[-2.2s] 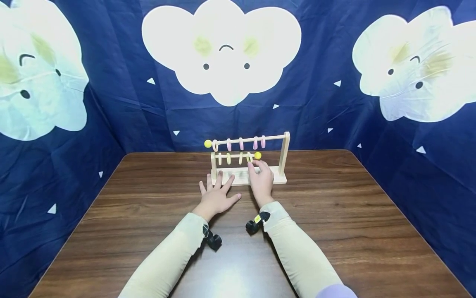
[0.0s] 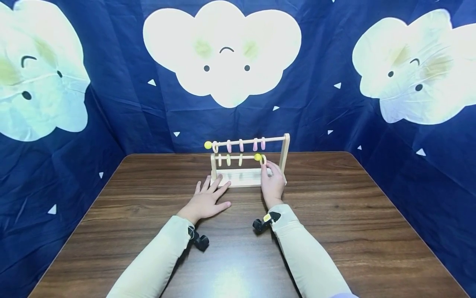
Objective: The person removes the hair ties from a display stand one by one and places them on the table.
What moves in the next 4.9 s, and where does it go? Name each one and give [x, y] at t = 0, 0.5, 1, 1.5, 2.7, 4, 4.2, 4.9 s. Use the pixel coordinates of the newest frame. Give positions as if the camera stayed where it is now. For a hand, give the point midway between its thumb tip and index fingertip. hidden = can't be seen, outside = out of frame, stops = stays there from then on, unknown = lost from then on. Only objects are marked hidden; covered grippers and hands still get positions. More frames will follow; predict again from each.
pale yellow hair tie: [263, 160] [261, 165] [260, 172] [255, 183] [245, 195] [238, 197] stops
right hand: [258, 164] [256, 169] [253, 178] [248, 189] [240, 202] [232, 203] stops

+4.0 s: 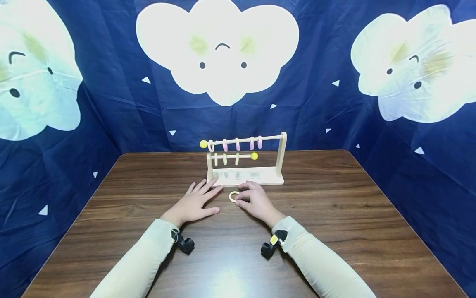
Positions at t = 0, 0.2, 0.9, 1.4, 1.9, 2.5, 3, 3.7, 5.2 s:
pale yellow hair tie: [235, 197] [235, 196] [235, 197] [234, 196] [228, 200] [217, 210] stops
left hand: [214, 198] [209, 198] [201, 185] [205, 179] unknown
right hand: [228, 203] [228, 202] [228, 203] [229, 203] [222, 207] [211, 217] [214, 203] [231, 171] [238, 162]

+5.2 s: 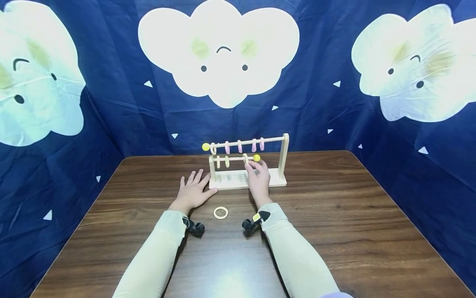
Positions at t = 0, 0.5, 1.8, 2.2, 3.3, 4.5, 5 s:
pale yellow hair tie: [245, 159] [251, 159] [263, 157] [263, 162] [256, 181] [239, 205] [240, 208]
right hand: [240, 164] [246, 163] [255, 161] [257, 166] [250, 186] [232, 213] [233, 216]

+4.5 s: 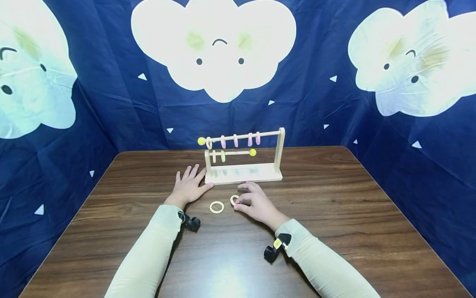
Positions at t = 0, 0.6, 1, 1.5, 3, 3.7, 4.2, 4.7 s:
pale yellow hair tie: [223, 156] [223, 156] [223, 156] [223, 156] [223, 156] [232, 156] [239, 154] [246, 154]
right hand: [228, 208] [229, 211] [229, 213] [228, 200] [217, 159] [225, 158] [232, 158] [240, 158]

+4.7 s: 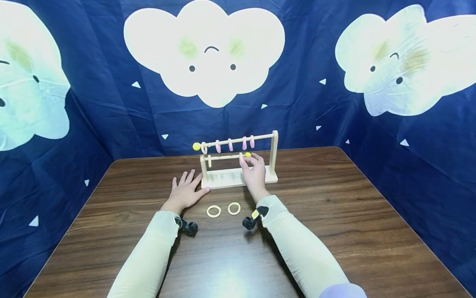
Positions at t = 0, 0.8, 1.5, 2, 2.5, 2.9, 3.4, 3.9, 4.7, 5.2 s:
pale yellow hair tie: [241, 157] [248, 157] [254, 156] [256, 159] [259, 165] [262, 171] [261, 185] [258, 197] [252, 204] [252, 205]
right hand: [235, 161] [246, 159] [248, 158] [249, 162] [251, 168] [255, 175] [255, 188] [252, 200] [246, 211] [246, 212]

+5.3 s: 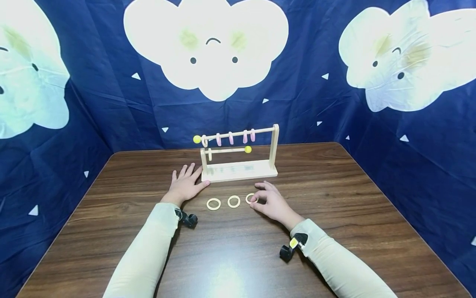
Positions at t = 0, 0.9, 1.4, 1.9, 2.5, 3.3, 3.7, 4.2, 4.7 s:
pale yellow hair tie: [210, 154] [210, 154] [210, 154] [211, 154] [215, 154] [230, 152] [238, 151] [244, 152] [248, 152]
right hand: [245, 206] [227, 171] [212, 161] [204, 158] [208, 157] [224, 155] [232, 153] [238, 155] [244, 154]

